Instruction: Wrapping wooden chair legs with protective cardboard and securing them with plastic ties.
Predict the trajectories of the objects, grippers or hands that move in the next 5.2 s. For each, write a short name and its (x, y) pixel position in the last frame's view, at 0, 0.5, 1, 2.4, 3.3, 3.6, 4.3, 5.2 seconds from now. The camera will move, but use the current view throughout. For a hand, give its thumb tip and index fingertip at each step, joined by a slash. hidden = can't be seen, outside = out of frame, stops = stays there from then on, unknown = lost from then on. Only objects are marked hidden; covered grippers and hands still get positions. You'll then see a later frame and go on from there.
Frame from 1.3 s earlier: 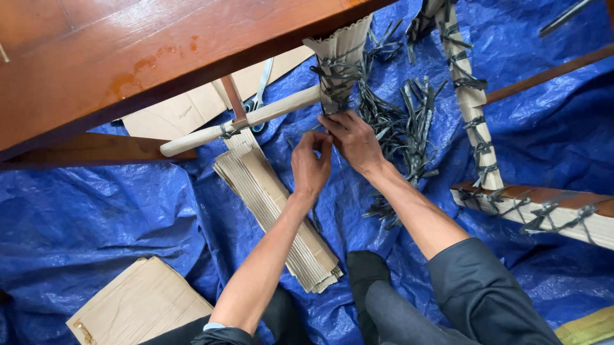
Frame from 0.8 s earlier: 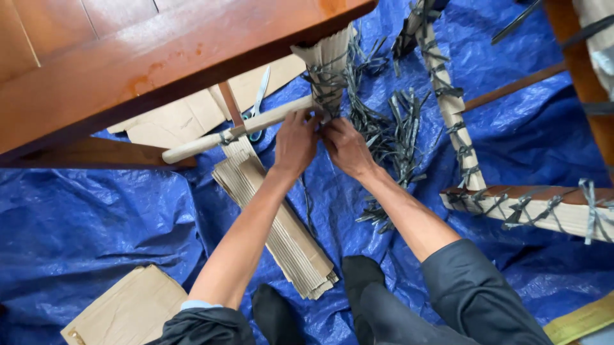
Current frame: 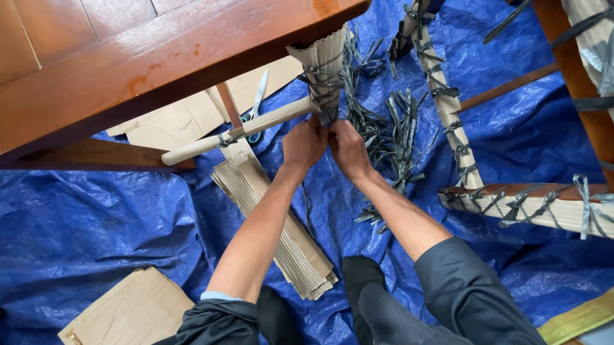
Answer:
left hand: (325, 126)/(318, 124) (324, 126)/(321, 130) (308, 122)/(310, 123) (312, 142)/(312, 137) (312, 124)/(314, 114) (311, 124)/(310, 115) (310, 120)/(308, 124) (320, 125)/(319, 133)
right hand: (333, 136)/(333, 130) (334, 138)/(331, 132) (338, 127)/(340, 127) (327, 128)/(325, 123) (325, 133)/(321, 124) (326, 132)/(321, 124) (324, 134)/(321, 130) (328, 135)/(326, 132)

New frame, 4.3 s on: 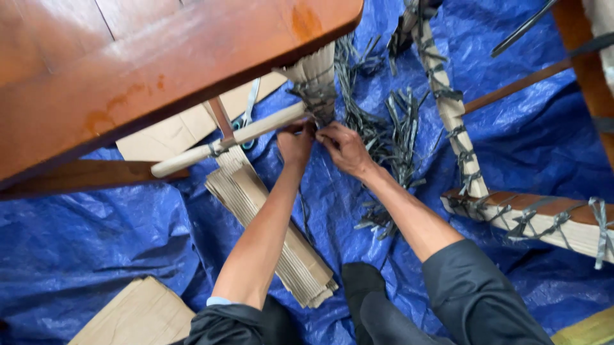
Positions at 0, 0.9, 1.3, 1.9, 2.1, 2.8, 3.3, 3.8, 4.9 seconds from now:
left hand: (308, 120)/(306, 124) (319, 124)/(318, 132) (303, 123)/(308, 125) (290, 122)/(293, 122) (291, 119)/(289, 116) (313, 125)/(313, 123) (314, 126)/(317, 125) (316, 128)/(315, 123) (318, 137)/(318, 136)
right hand: (323, 137)/(319, 132) (326, 138)/(324, 135) (328, 132)/(329, 131) (332, 122)/(336, 117) (332, 122)/(334, 123) (326, 133)/(322, 138) (318, 140)/(312, 146) (326, 132)/(333, 120) (327, 132)/(332, 133)

